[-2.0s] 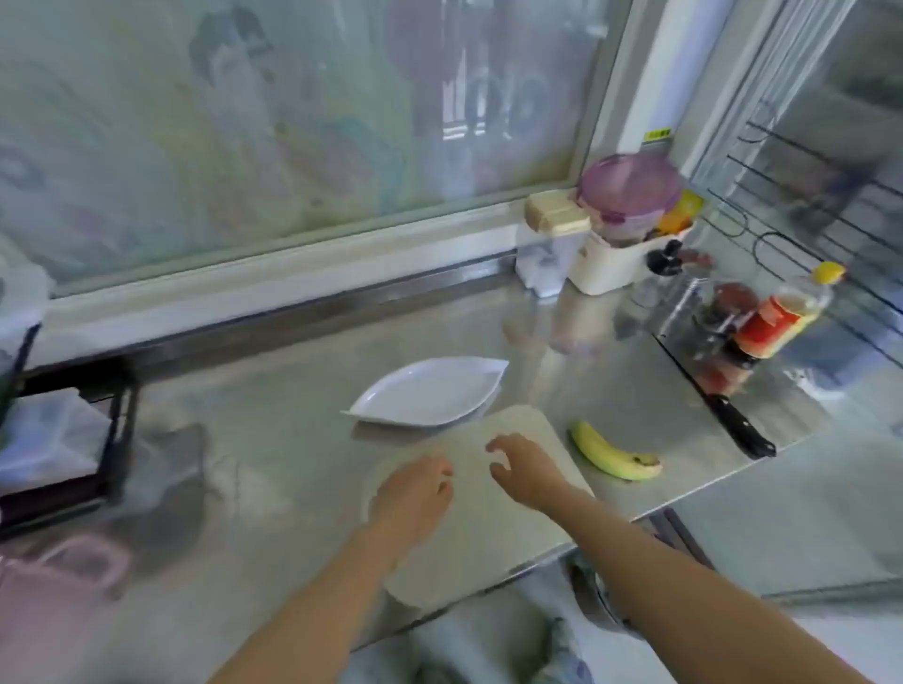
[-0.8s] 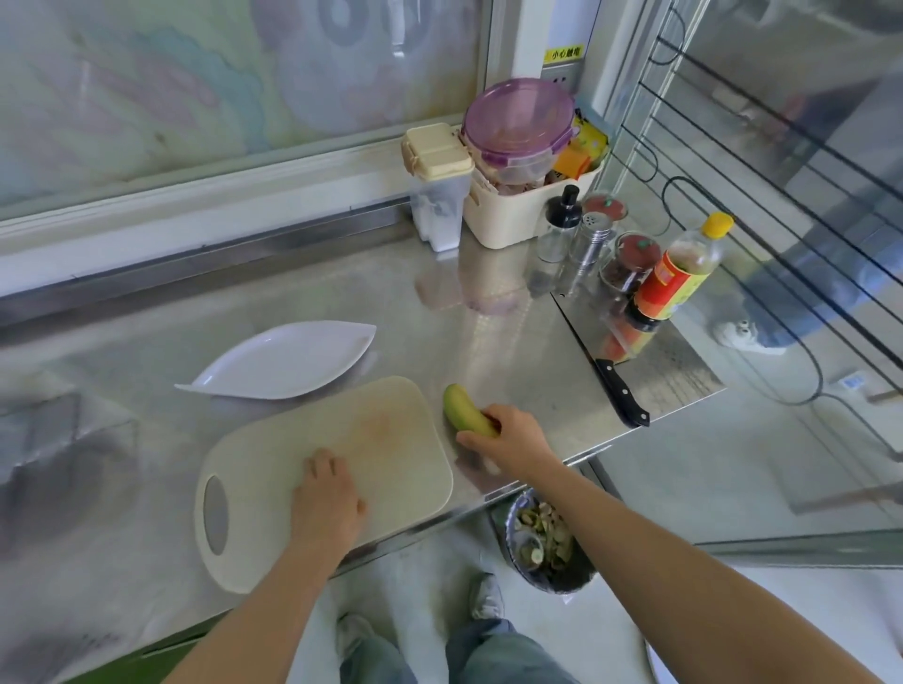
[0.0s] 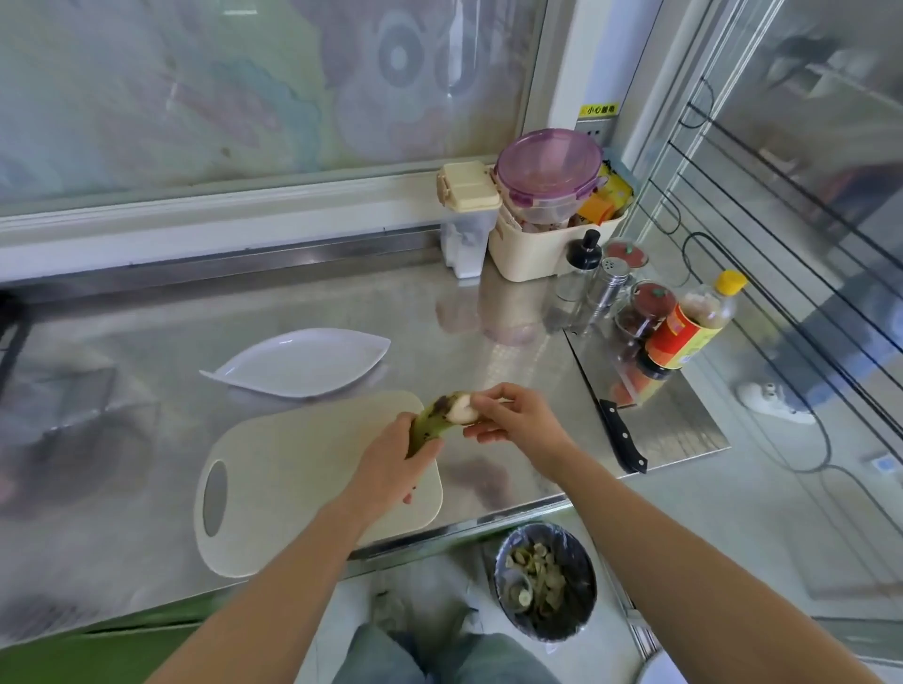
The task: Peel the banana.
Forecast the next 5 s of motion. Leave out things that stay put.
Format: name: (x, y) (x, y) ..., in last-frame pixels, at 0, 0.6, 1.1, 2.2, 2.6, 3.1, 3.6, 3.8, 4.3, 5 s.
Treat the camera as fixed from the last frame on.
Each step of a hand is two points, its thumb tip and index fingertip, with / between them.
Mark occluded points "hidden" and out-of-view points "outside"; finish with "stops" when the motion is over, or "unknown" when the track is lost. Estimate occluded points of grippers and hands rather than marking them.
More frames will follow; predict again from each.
banana: (435, 420) (431, 416) (454, 402) (444, 378) (446, 380) (448, 374) (452, 380) (433, 364) (454, 375) (459, 381)
left hand: (438, 437)/(426, 434) (430, 432)/(432, 421) (456, 417)/(452, 408) (449, 364)/(456, 356) (455, 373)/(451, 366) (457, 387)/(450, 369) (462, 375)/(459, 374) (438, 352)/(439, 346) (463, 370)/(452, 361) (470, 380)/(451, 360)
right hand: (473, 400)/(473, 406) (470, 408)/(471, 414) (489, 387)/(487, 399) (501, 411)/(498, 422) (515, 377)/(517, 379) (477, 361)/(479, 372) (489, 374)/(484, 385) (502, 417)/(502, 428) (475, 348)/(481, 350) (472, 371)/(476, 378)

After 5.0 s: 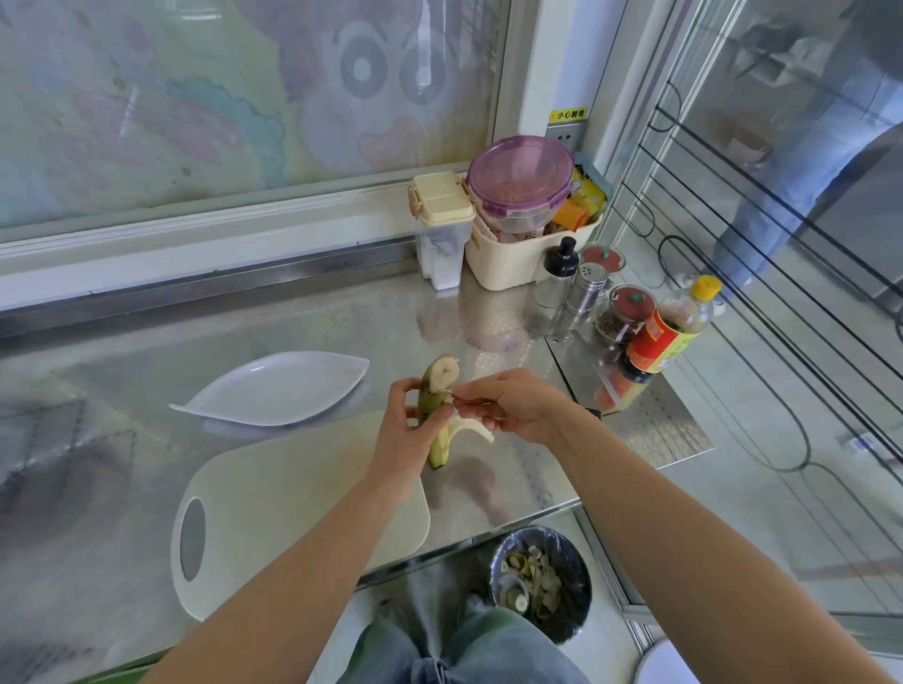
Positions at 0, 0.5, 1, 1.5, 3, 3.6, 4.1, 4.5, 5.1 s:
banana: (437, 408) (434, 387) (407, 378) (460, 400) (461, 400) (468, 408) (469, 395) (442, 371) (438, 381)
left hand: (449, 403)/(429, 382) (435, 388)/(428, 377) (398, 376)/(399, 364) (459, 384)/(471, 397) (474, 412)/(477, 404) (485, 432)/(472, 414) (482, 411)/(472, 392) (456, 378)/(456, 374) (433, 379)/(454, 385)
right hand: (451, 395)/(455, 401) (479, 402)/(480, 416) (504, 433)/(494, 433) (476, 342)/(477, 354) (508, 343)/(493, 349) (480, 364)/(479, 376) (487, 361)/(486, 373) (495, 381)/(491, 386) (532, 368)/(521, 365)

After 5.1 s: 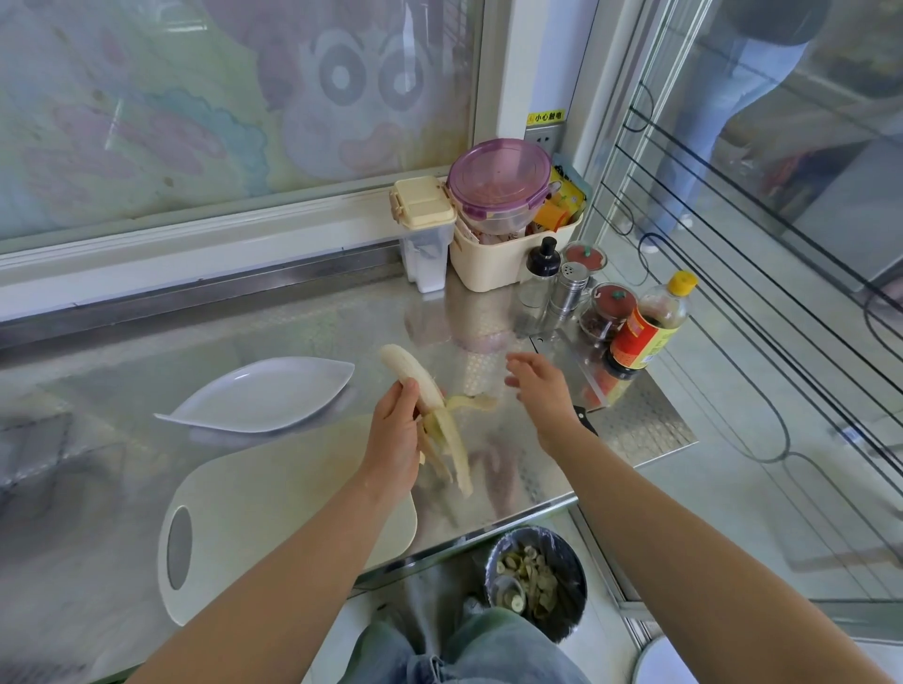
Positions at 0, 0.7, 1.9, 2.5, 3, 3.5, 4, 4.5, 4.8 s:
banana: (419, 382) (451, 395) (422, 390) (407, 397) (406, 390) (401, 387) (406, 398) (408, 398) (397, 401)
left hand: (414, 380)/(435, 386) (468, 411)/(465, 399) (436, 401)/(435, 392) (419, 400)/(413, 396) (419, 397)/(412, 386) (411, 392)/(406, 382) (425, 406)/(409, 397) (427, 405)/(408, 392) (404, 399)/(399, 394)
right hand: (513, 367)/(502, 364) (455, 367)/(456, 380) (446, 414)/(453, 403) (437, 396)/(446, 402) (444, 393)/(449, 401) (465, 393)/(462, 397) (457, 398)/(457, 427) (443, 417)/(449, 431) (454, 411)/(466, 429)

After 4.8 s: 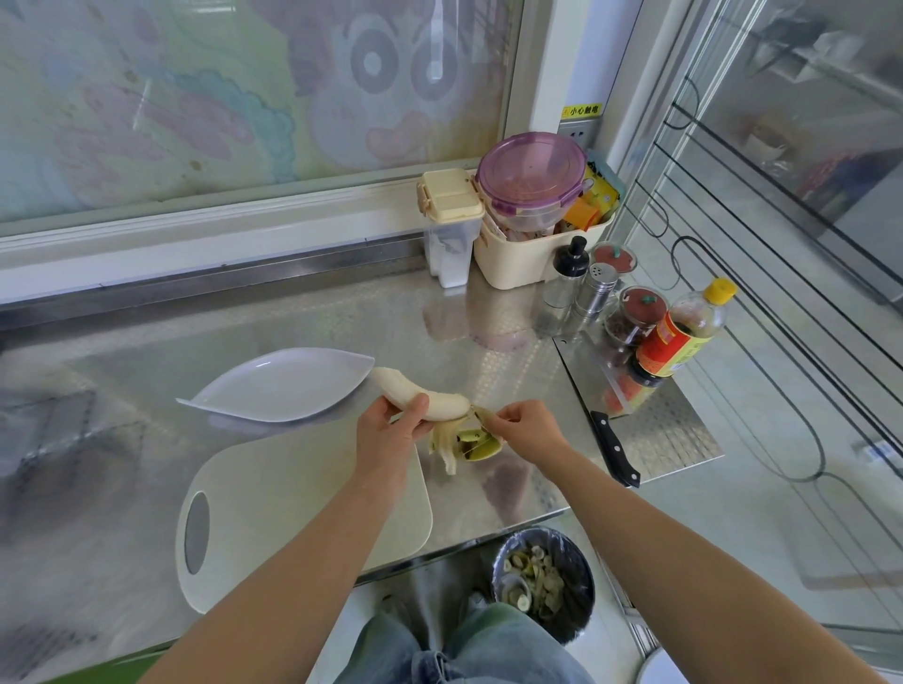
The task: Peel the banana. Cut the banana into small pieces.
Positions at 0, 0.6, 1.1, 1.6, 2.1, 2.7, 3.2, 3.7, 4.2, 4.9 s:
banana: (419, 399) (429, 404) (423, 407) (413, 414) (425, 434) (441, 444) (351, 478) (277, 518) (279, 515) (289, 494)
banana peel: (468, 441) (473, 452) (476, 468) (482, 442) (484, 451) stops
cleaver with black handle: (595, 409) (595, 409) (595, 409) (595, 409) (595, 409) (596, 404) (431, 414) (326, 477) (318, 491) (337, 479)
left hand: (427, 398)/(421, 392) (421, 392)/(424, 395) (419, 392)/(415, 388) (407, 397)/(407, 394) (423, 415)/(422, 410) (438, 425)/(436, 420) (348, 462)/(345, 451) (275, 501)/(275, 486) (285, 507)/(271, 491) (281, 502)/(288, 475)
right hand: (476, 412)/(487, 431) (467, 433)/(463, 412) (466, 435)/(466, 428) (481, 406)/(480, 403) (508, 439)/(503, 413) (579, 450)/(598, 426) (450, 434)/(460, 437) (351, 489)/(369, 496) (334, 504)/(339, 499) (359, 488)/(364, 493)

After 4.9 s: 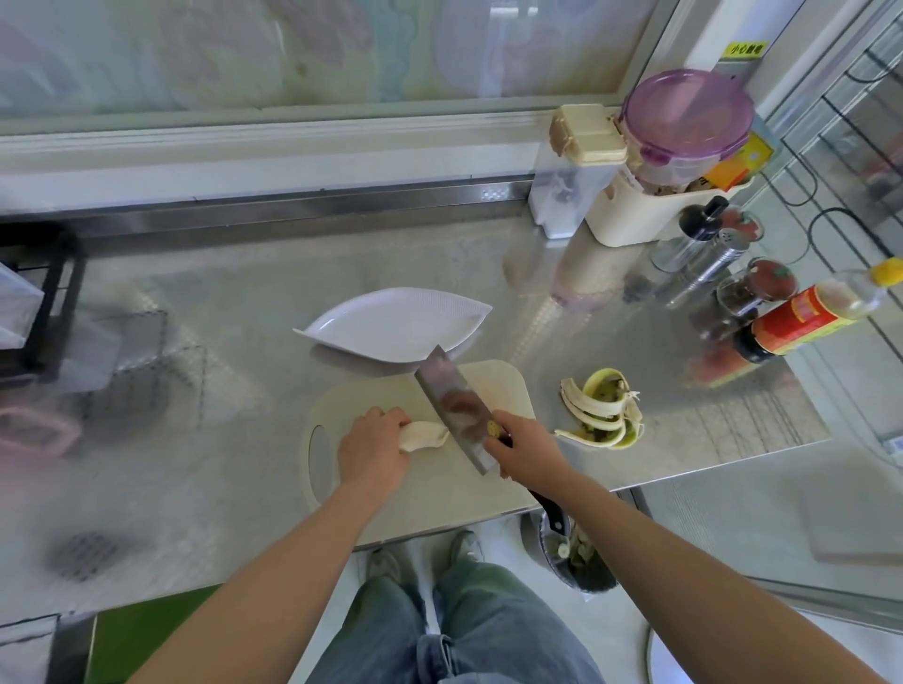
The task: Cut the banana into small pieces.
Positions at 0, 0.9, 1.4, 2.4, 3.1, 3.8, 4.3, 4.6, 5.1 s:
banana: (409, 436) (407, 429) (408, 431) (430, 418) stops
cleaver with black handle: (476, 427) (493, 431) (502, 431) (492, 421) (503, 414) (479, 415) (475, 415) (473, 415) (451, 398)
left hand: (403, 443)/(407, 417) (412, 403)/(364, 449) (421, 416)/(347, 442) (434, 419)/(414, 419) (448, 417)/(440, 424) (443, 419)/(439, 419) (437, 415)/(438, 417) (439, 415)/(440, 417) (439, 416)/(441, 424)
right hand: (488, 437)/(492, 443) (502, 443)/(489, 440) (500, 446)/(498, 449) (495, 424)/(508, 439) (499, 422)/(506, 433) (482, 417)/(494, 430) (482, 418)/(494, 428) (482, 416)/(492, 428) (467, 404)/(474, 411)

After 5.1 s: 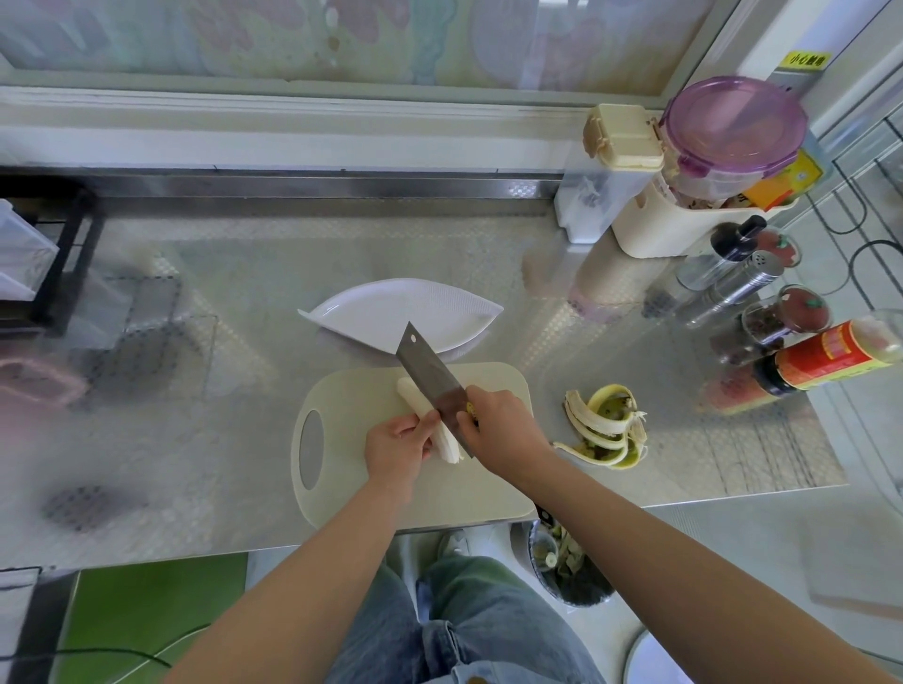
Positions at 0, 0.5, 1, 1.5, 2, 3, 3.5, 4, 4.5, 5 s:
banana: (429, 419) (432, 419) (434, 418) (435, 420) (436, 421) (444, 433) stops
cleaver with black handle: (449, 401) (470, 416) (464, 403) (455, 401) (473, 401) (477, 412) (467, 415) (468, 415) (477, 424) (482, 426)
left hand: (437, 414)/(439, 423) (438, 412)/(441, 420) (436, 412)/(436, 425) (435, 411)/(427, 414) (432, 413)/(422, 409) (430, 408)/(427, 417) (437, 411)/(429, 423) (440, 409)/(437, 419) stops
right hand: (466, 406)/(473, 414) (484, 412)/(492, 430) (479, 397)/(486, 407) (469, 396)/(470, 406) (467, 395)/(490, 401) (494, 399)/(493, 407) (473, 401)/(477, 417) (478, 405)/(492, 423) (491, 426)/(502, 439) (489, 420)/(509, 443)

